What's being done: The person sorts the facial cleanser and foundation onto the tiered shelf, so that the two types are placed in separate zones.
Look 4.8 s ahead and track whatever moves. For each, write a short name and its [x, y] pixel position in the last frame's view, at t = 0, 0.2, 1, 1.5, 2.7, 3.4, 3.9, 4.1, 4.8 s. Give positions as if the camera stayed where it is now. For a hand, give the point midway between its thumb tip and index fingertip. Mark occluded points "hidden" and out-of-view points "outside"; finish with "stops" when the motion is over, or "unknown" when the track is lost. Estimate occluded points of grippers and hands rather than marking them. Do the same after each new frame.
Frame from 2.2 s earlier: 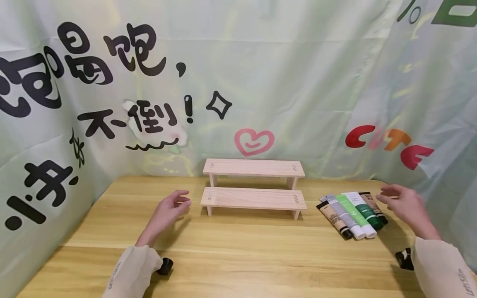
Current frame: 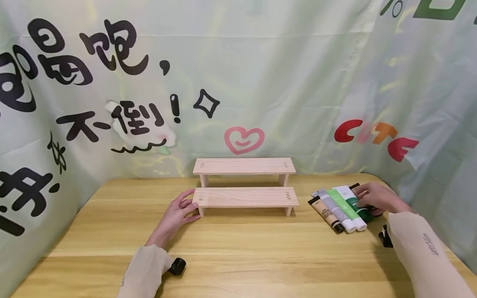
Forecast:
white and dark green cleanser tube: [353, 204] [352, 197] [348, 181] [340, 173] [289, 146] [260, 143] [242, 144] [235, 144] [217, 146]

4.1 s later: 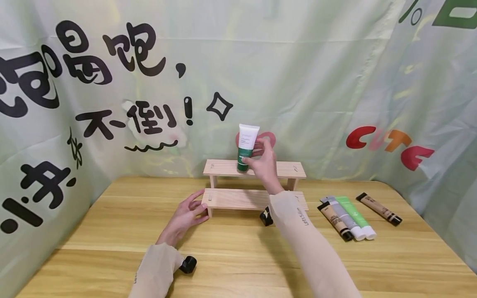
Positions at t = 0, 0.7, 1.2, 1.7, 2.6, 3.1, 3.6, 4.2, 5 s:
white and dark green cleanser tube: [246, 147] [227, 149] stops
right hand: [252, 150] [233, 152] [245, 155] [274, 154] [328, 171] [351, 190] [362, 204] [363, 214] [368, 207]

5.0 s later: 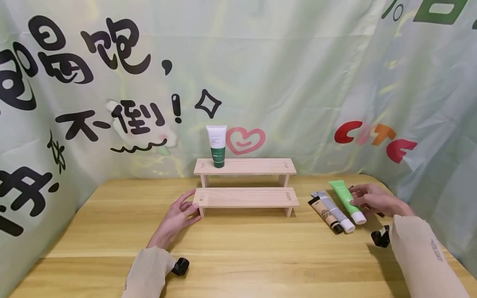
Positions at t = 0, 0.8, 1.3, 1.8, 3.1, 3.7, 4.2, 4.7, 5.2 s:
light green cleanser tube: [347, 201] [332, 181] [318, 169] [303, 158] [269, 141] [255, 142] [251, 144] stops
right hand: [356, 197] [341, 177] [325, 166] [311, 156] [276, 140] [262, 142] [257, 144] [256, 145] [265, 146]

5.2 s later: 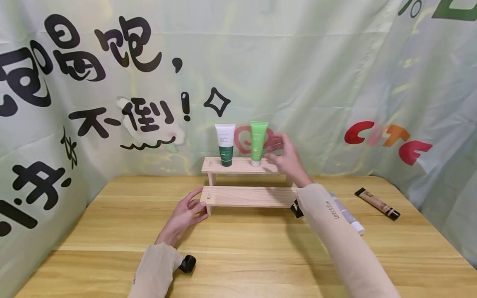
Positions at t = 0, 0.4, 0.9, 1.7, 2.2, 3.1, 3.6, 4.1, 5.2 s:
gray-lilac cleanser tube: [346, 214] [346, 214] [346, 214] [346, 214] [346, 214] [341, 212] [340, 206] [334, 192] [309, 156]
right hand: [273, 146] [295, 145] [318, 152] [337, 178] [345, 194] [345, 208] [345, 200] [339, 187] [317, 151]

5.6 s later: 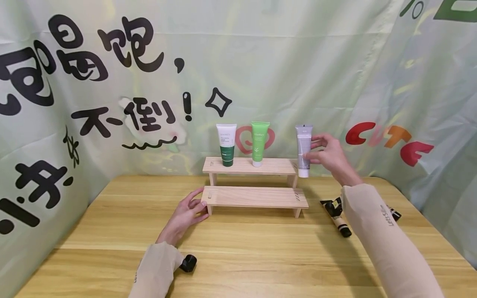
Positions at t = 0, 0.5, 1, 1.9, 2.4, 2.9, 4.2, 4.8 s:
gray-lilac cleanser tube: [304, 151] [295, 146] [287, 143] stops
beige foundation tube with black cap: [337, 219] [337, 219] [337, 219] [337, 219] [337, 219] [337, 219] [335, 217] [330, 211]
right hand: [311, 147] [304, 144] [295, 141] [306, 150] [324, 166] [336, 189] [339, 208] [333, 203]

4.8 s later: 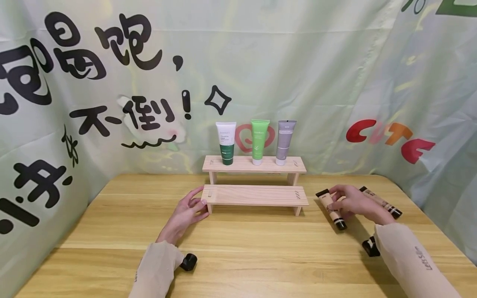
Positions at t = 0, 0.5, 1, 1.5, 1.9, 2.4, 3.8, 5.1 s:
beige foundation tube with black cap: [331, 209] [324, 194] [314, 181] [297, 176] [283, 174] [264, 174] [231, 178] [229, 178]
right hand: [333, 202] [327, 185] [318, 172] [302, 166] [289, 165] [271, 167] [237, 174] [292, 177]

